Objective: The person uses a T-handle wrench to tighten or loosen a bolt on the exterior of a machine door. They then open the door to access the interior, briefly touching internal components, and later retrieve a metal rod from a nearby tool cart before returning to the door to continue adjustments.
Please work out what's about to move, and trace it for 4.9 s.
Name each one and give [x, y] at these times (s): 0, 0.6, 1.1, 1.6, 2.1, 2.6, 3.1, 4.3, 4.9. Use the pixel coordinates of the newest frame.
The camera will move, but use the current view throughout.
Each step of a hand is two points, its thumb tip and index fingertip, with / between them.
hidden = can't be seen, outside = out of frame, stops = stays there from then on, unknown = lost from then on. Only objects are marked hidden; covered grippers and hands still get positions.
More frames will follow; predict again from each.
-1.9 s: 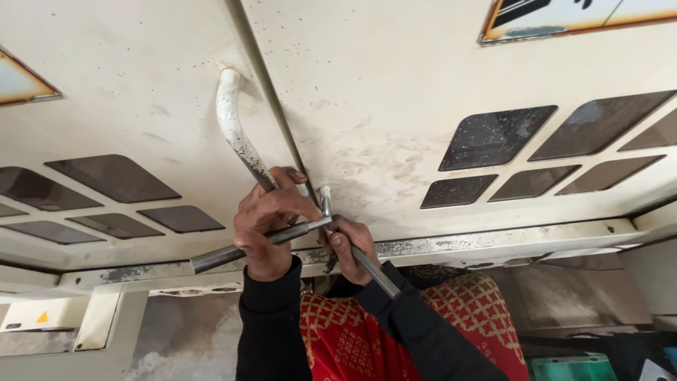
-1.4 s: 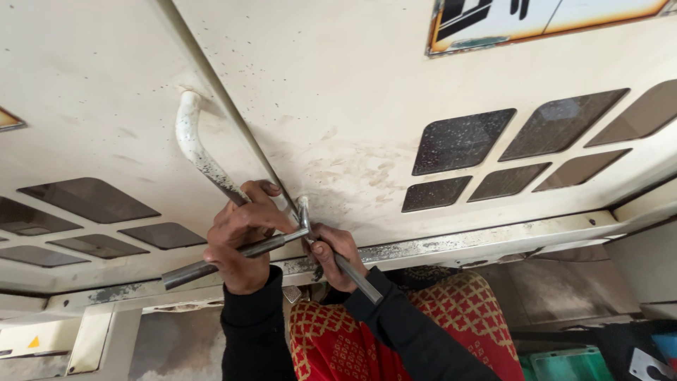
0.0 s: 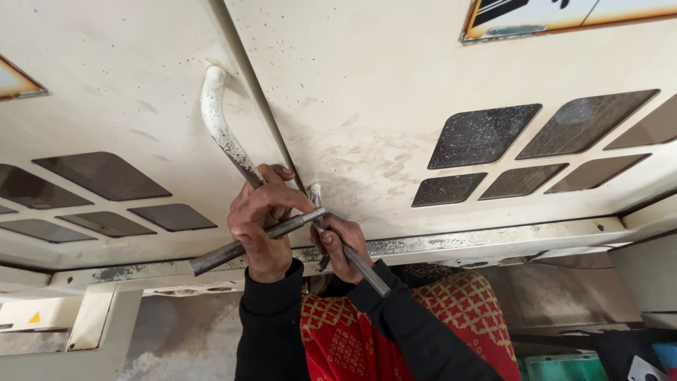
left hand: [231, 238]/[302, 203] [235, 237]/[305, 201] [245, 232]/[314, 198] [251, 233]/[316, 195] stops

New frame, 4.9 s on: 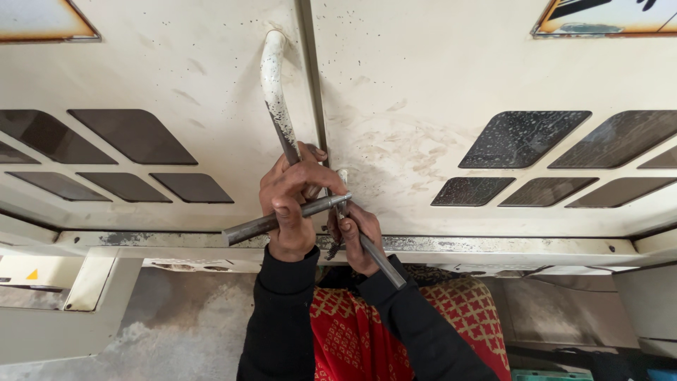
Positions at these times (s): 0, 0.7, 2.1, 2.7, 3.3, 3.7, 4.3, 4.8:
left hand: [273, 213]/[335, 184] [273, 208]/[337, 183] [277, 203]/[339, 181] stops

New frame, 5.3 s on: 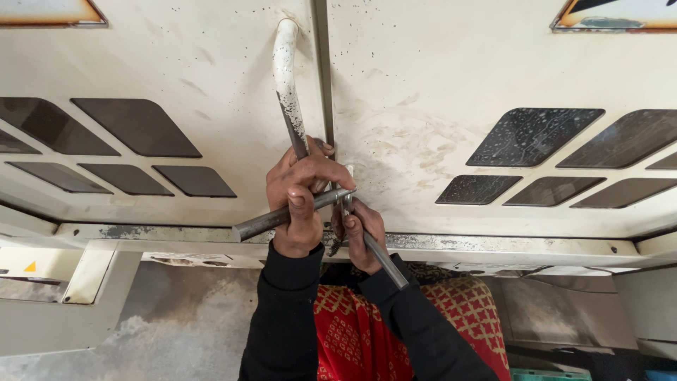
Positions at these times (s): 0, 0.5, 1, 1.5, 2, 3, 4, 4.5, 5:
cream sliding door with long white handle: [185, 97] [185, 97] [185, 97] [185, 97] [185, 97] outside outside outside outside
cream sliding door with speckled windows: [495, 108] [495, 108] [495, 108] [495, 108] [495, 108] [537, 97] [640, 214] hidden hidden
steel rod with machined tip: [294, 212] [295, 212] [294, 211] [295, 213] [294, 213] [147, 189] outside [156, 163] [206, 177]
plain steel rod: [377, 250] [377, 249] [377, 249] [379, 250] [379, 249] [411, 234] [617, 267] [305, 230] [301, 235]
steel rod with machined tip: hidden hidden hidden hidden hidden hidden [118, 56] [118, 56] [174, 76]
left hand: [286, 197]/[344, 177] [289, 196]/[343, 178] [287, 196]/[344, 178] [292, 197]/[345, 179] [288, 196]/[344, 178] [125, 166]/[198, 174] outside [163, 155]/[161, 141] [177, 69]/[161, 52]
right hand: [352, 221]/[336, 219] [353, 221]/[336, 219] [351, 221]/[335, 216] [353, 221]/[338, 220] [352, 221]/[336, 220] [379, 204]/[374, 215] [628, 243]/[633, 252] [302, 221]/[311, 213] [297, 214]/[304, 198]

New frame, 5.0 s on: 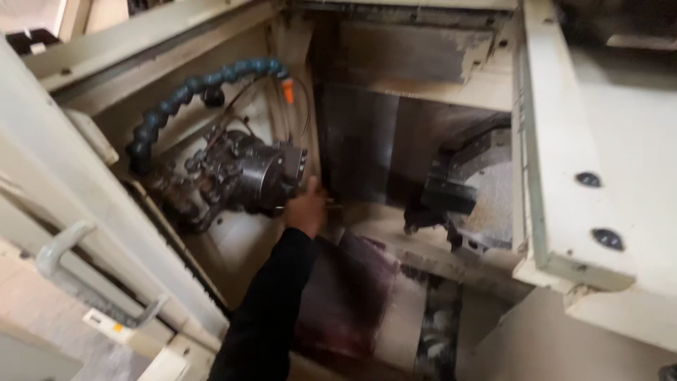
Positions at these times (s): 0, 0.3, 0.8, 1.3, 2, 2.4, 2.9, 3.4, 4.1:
steel rod with machined tip: [318, 314] [336, 324] [298, 356] [306, 377] outside [315, 379] [305, 368] [299, 352] outside
plain steel rod: outside outside [346, 256] [323, 193] [318, 189] [317, 187] [309, 185] [308, 189] hidden
steel rod with machined tip: [320, 201] [317, 231] [309, 296] outside outside outside outside [294, 369] outside
left hand: [322, 192]/[314, 174] [325, 330]/[341, 311] [299, 370]/[307, 344] outside/[314, 356] outside/[315, 358] outside/[315, 358] [310, 370]/[310, 355] [301, 354]/[302, 342] outside
right hand: [384, 372]/[397, 353] outside/[393, 365] [353, 256]/[381, 239] [321, 192]/[349, 188] [318, 189]/[341, 183] [315, 184]/[341, 178] [320, 188]/[326, 182] [318, 245]/[318, 243] outside

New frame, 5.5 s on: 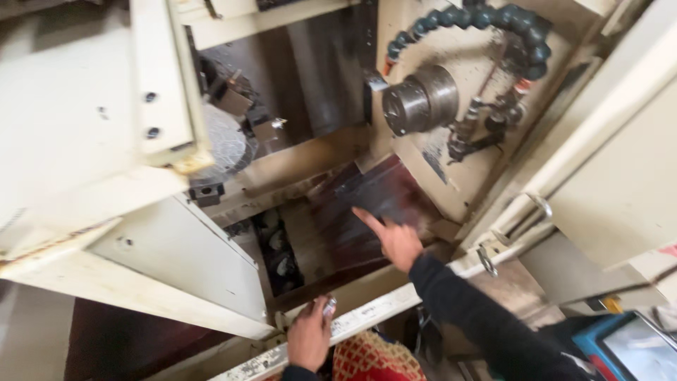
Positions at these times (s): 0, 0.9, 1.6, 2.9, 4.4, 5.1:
cream sliding door with speckled windows: [603, 185] [603, 185] [603, 185] [603, 185] [562, 186] [425, 230]
steel rod with machined tip: [329, 310] [337, 317] [333, 320] [340, 333] [338, 300] outside
shiny machined steel rod: hidden hidden [333, 302] [338, 316] [335, 296] outside
left hand: [331, 309]/[327, 297] [336, 321]/[330, 302] [334, 326]/[331, 308] [338, 343]/[336, 320] [338, 308]/[332, 289] [215, 379]/[221, 369]
right hand: [384, 234]/[359, 207] [379, 134]/[368, 130] [398, 124]/[375, 119] [289, 119]/[288, 121] [531, 197]/[570, 180] [390, 253]/[377, 255]

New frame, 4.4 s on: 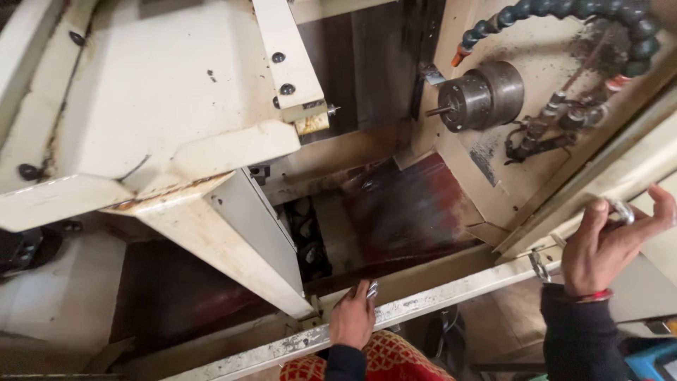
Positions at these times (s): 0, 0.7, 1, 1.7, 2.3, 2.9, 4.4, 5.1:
cream sliding door with long white handle: hidden outside outside outside outside outside [187, 325] hidden
cream sliding door with speckled windows: [635, 196] [475, 225] [407, 232] [375, 226] [383, 181] [404, 166] [337, 201] [337, 201]
steel rod with machined tip: [371, 292] [266, 364] outside outside outside outside outside outside
shiny machined steel rod: [374, 286] [269, 369] outside outside outside outside outside outside
left hand: [370, 300]/[365, 280] [251, 352]/[256, 343] outside outside outside [44, 366]/[50, 359] outside [377, 368]/[388, 355]
right hand: [600, 204]/[650, 189] [434, 250]/[421, 250] [382, 259]/[364, 263] [334, 276]/[323, 283] [315, 281]/[321, 294] [303, 295]/[302, 304] outside outside

